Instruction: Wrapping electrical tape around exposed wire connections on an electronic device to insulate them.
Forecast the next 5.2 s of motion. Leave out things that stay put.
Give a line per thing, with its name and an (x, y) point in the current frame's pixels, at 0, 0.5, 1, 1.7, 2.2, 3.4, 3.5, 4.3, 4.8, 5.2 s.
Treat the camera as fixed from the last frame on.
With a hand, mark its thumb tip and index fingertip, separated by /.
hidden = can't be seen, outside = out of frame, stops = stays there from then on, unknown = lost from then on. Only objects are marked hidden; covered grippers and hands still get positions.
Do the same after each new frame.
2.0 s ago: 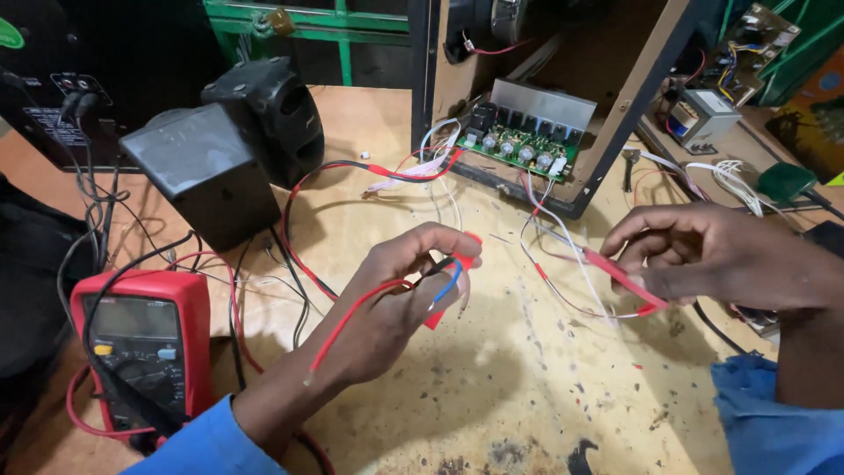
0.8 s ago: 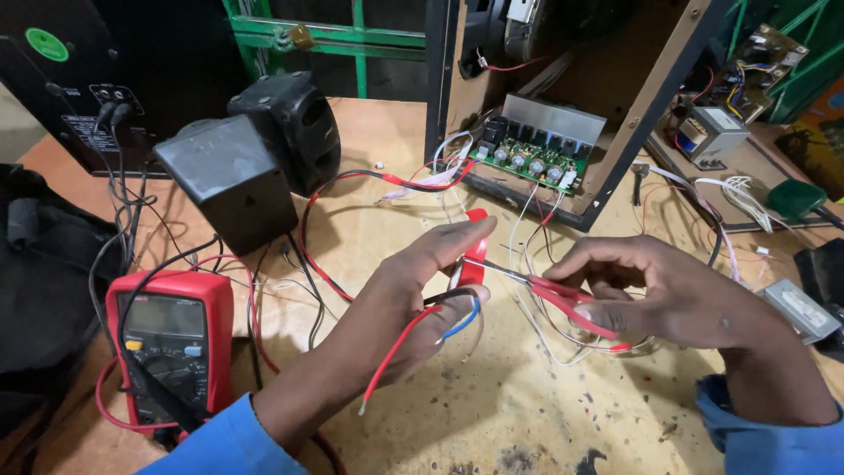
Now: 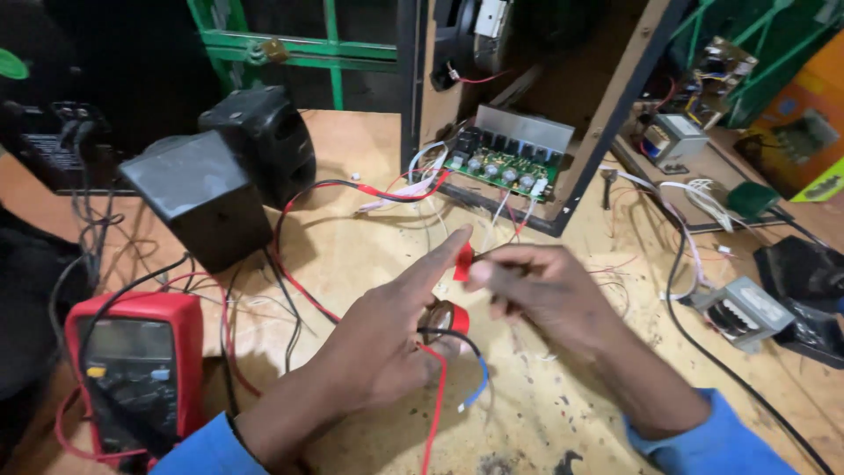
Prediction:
red-handled scissors: (496, 286) (475, 271) stops
red, black and blue wire bundle: (438, 336) (434, 317) (454, 295) (482, 272) (475, 258) (486, 264) (485, 267) (475, 280) (476, 288) (485, 277)
short strip of red tape: (463, 261) (502, 226) (504, 225) (536, 210) (473, 274) (473, 273) (473, 276) (465, 287) (467, 293) (476, 281)
left hand: (450, 350)/(465, 235) (462, 333)/(440, 262) (437, 311)/(420, 305) (469, 295)/(465, 314) (463, 281)/(462, 292) (461, 275)/(454, 312) (466, 271)/(447, 315) (453, 284)/(426, 313) (456, 284)/(428, 317) (459, 291)/(472, 282)
right hand: (470, 278)/(465, 277) (510, 251)/(504, 270) (460, 316)/(493, 247) (495, 258)/(523, 230) (472, 297)/(469, 312) (466, 277)/(504, 317) (466, 282)/(513, 320) (467, 295)/(471, 245) (466, 304)/(465, 286) (480, 290)/(480, 276)

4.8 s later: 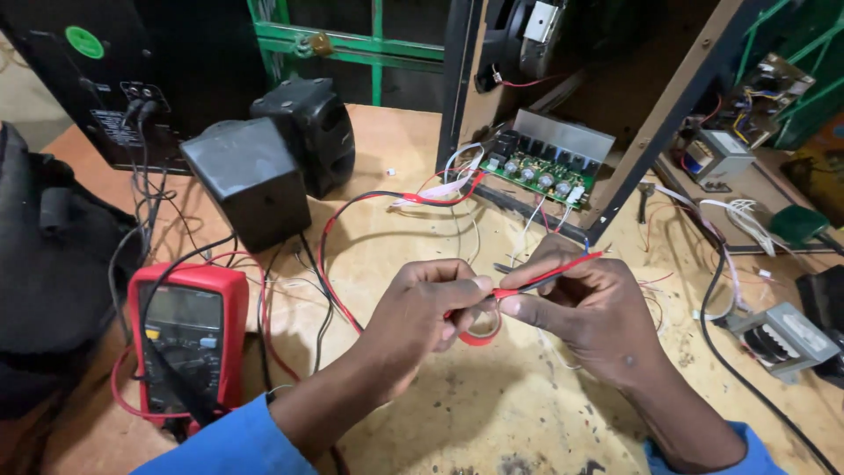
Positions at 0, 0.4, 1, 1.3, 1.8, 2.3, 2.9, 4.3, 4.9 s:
red, black and blue wire bundle: (512, 289) (522, 279) (529, 298) (532, 300) (527, 292) (514, 309) (518, 321) (503, 320) (508, 325)
short strip of red tape: (502, 293) (513, 281) (517, 298) (519, 302) (510, 282) (514, 308) (516, 321) (502, 321) (506, 325)
left hand: (492, 283)/(463, 313) (497, 289)/(509, 282) (490, 303)/(487, 311) (501, 308)/(485, 329) (488, 308)/(482, 321) (493, 319)/(485, 319) (484, 332)/(491, 328) (463, 335)/(478, 332) (483, 320)/(481, 342)
right hand: (501, 304)/(500, 286) (515, 291)/(515, 277) (519, 307)/(516, 298) (525, 308)/(509, 302) (535, 283)/(523, 273) (526, 303)/(510, 304) (518, 328)/(505, 320) (501, 333)/(496, 322) (503, 339)/(505, 321)

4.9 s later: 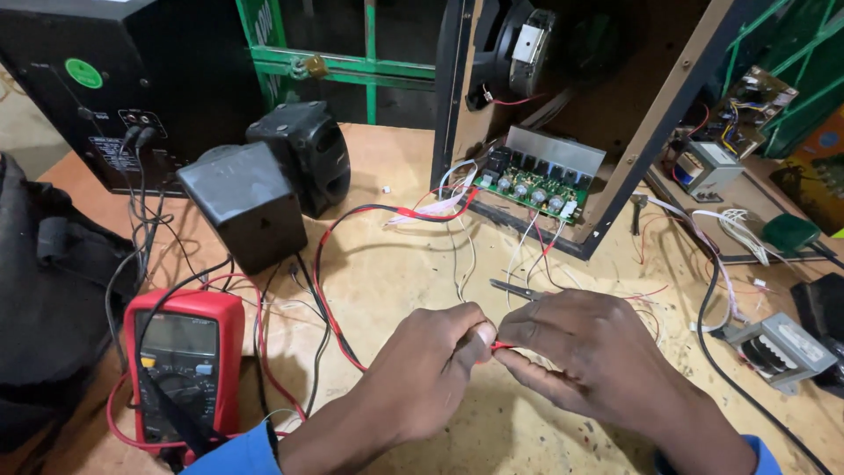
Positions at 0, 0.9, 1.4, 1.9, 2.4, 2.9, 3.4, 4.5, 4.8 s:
red, black and blue wire bundle: (502, 344) (518, 353) (511, 348) (506, 328) (516, 329) (492, 290) (509, 319) (485, 320) (485, 324)
short strip of red tape: (500, 344) (514, 353) (508, 340) (501, 328) (511, 329) (471, 289) hidden (461, 374) (458, 370)
left hand: (477, 339)/(476, 361) (495, 346)/(487, 352) (482, 365)/(486, 362) (478, 333)/(475, 340) (493, 335)/(466, 343) (451, 282)/(414, 304) (506, 324)/(500, 342) (505, 321)/(520, 323) (507, 338)/(510, 337)
right hand: (497, 359)/(499, 340) (495, 357)/(521, 362) (496, 367)/(497, 367) (509, 337)/(506, 336) (520, 344)/(530, 334) (575, 284)/(544, 284) (557, 294)/(524, 281) (539, 293)/(536, 305) (533, 298)/(529, 304)

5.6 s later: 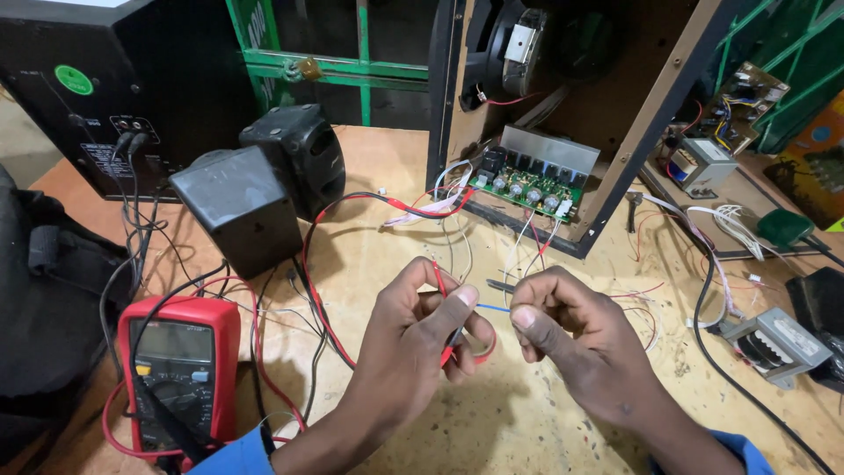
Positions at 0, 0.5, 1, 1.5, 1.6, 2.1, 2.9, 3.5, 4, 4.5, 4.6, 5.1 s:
red, black and blue wire bundle: (454, 330) (456, 328) (479, 337) (479, 322) (482, 328) (486, 328) (499, 318) (504, 315) (509, 314) (500, 312) (504, 310) (493, 320)
short strip of red tape: (446, 355) (441, 352) (455, 367) (452, 361) (456, 361) (465, 369) hidden hidden hidden hidden hidden hidden
left hand: (473, 286)/(457, 307) (456, 272)/(462, 309) (491, 318)/(500, 304) (490, 320)/(479, 302) (489, 312)/(485, 305) (486, 314)/(487, 334) (499, 328)/(499, 344) (494, 323)/(498, 342) (491, 314)/(492, 330) (467, 331)/(484, 319) (465, 338)/(492, 320) (489, 336)/(491, 354)
right hand: (515, 312)/(515, 321) (514, 294)/(517, 305) (513, 298)/(507, 286) (497, 313)/(492, 321) (504, 308)/(494, 319) (508, 308)/(496, 306) (504, 314)/(513, 307) (516, 311)/(512, 297) (511, 323)/(510, 317) (500, 320)/(498, 327) (507, 317)/(497, 320) (497, 322)/(499, 319)

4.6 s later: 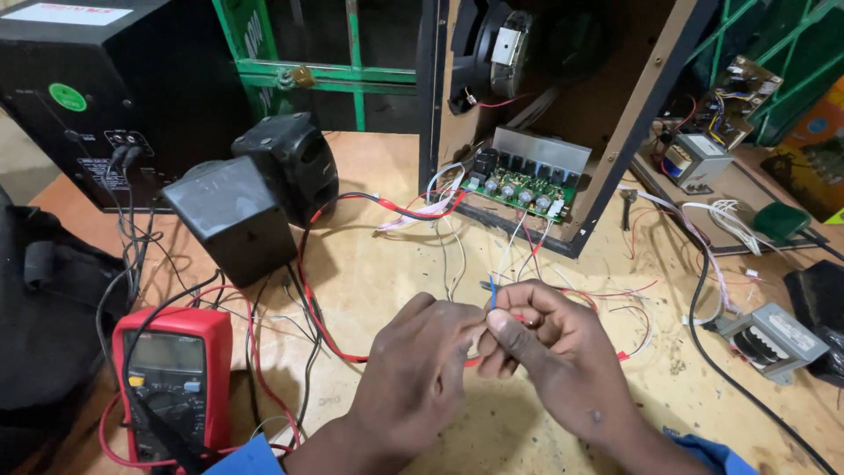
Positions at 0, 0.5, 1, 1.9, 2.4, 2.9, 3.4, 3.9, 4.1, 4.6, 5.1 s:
red electrical tape roll: (473, 352) (473, 352) (473, 352) hidden hidden (453, 342) (457, 324) (488, 332) (496, 329) (479, 306) (462, 296)
red, black and blue wire bundle: (491, 311) (480, 322) (474, 308) (480, 312) (471, 330) (437, 281) (425, 263) (444, 306) (446, 310) (435, 301) (429, 302)
short strip of red tape: hidden hidden hidden hidden (462, 351) (456, 343) (449, 334) (441, 324) (442, 328) (432, 319) (425, 319)
left hand: (452, 341)/(478, 322) (476, 338)/(479, 356) (470, 324)/(482, 340) (475, 344)/(470, 334) (481, 319)/(495, 336) (435, 289)/(444, 313) (426, 271)/(442, 281) (481, 329)/(473, 302) (489, 334)/(474, 307) (485, 326)/(469, 300) (472, 321)/(458, 303)
right hand: (494, 318)/(485, 322) (484, 324)/(487, 321) (495, 306)/(489, 269) (483, 309)/(482, 326) (480, 295)/(483, 304) (464, 368)/(473, 364) (502, 334)/(472, 341) (531, 295)/(490, 317) (530, 304)/(500, 334) (522, 292)/(526, 279) (482, 320)/(493, 309)

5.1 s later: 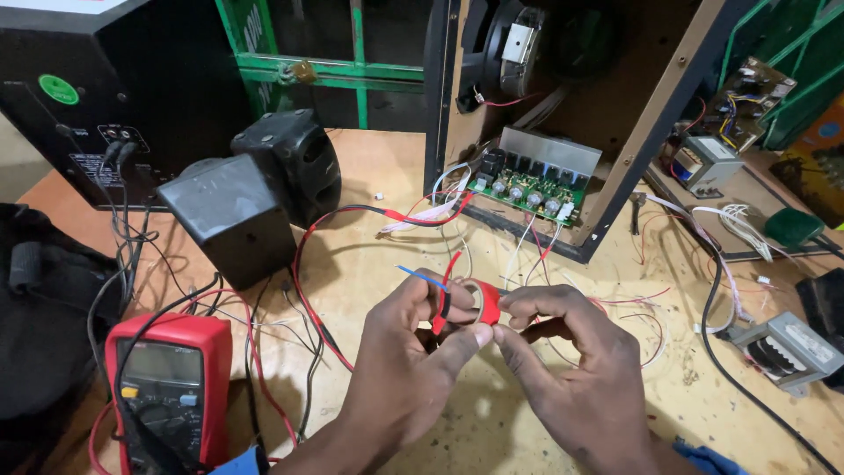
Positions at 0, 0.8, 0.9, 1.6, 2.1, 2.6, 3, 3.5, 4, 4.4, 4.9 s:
red electrical tape roll: (481, 303) (476, 308) (477, 307) (476, 299) (470, 304) (472, 299) (470, 305) (487, 320) (480, 336) (479, 330) (517, 328)
red, black and blue wire bundle: (442, 307) (447, 315) (447, 319) (434, 318) (434, 321) (432, 315) (436, 320) (458, 325) (459, 320) (443, 307) (435, 301)
short strip of red tape: (438, 325) (443, 331) (441, 333) (433, 331) (433, 335) (430, 329) (434, 333) (449, 343) (450, 334) (439, 323) (437, 320)
left hand: (487, 328)/(471, 309) (482, 332)/(466, 324) (489, 330)/(463, 328) (492, 323)/(467, 321) (487, 327)/(467, 325) (487, 324)/(470, 322) (489, 330)/(477, 326) (486, 337)/(488, 292) (484, 322)/(484, 326) (471, 309)/(470, 319) (473, 304)/(473, 326)
right hand: (497, 327)/(508, 315) (491, 329)/(510, 325) (490, 331)/(508, 330) (501, 325)/(517, 319) (500, 330)/(511, 307) (502, 324)/(503, 305) (505, 329)/(510, 328) (512, 346)/(523, 353) (501, 346)/(510, 298) (481, 358)/(480, 301) (496, 335)/(488, 300)

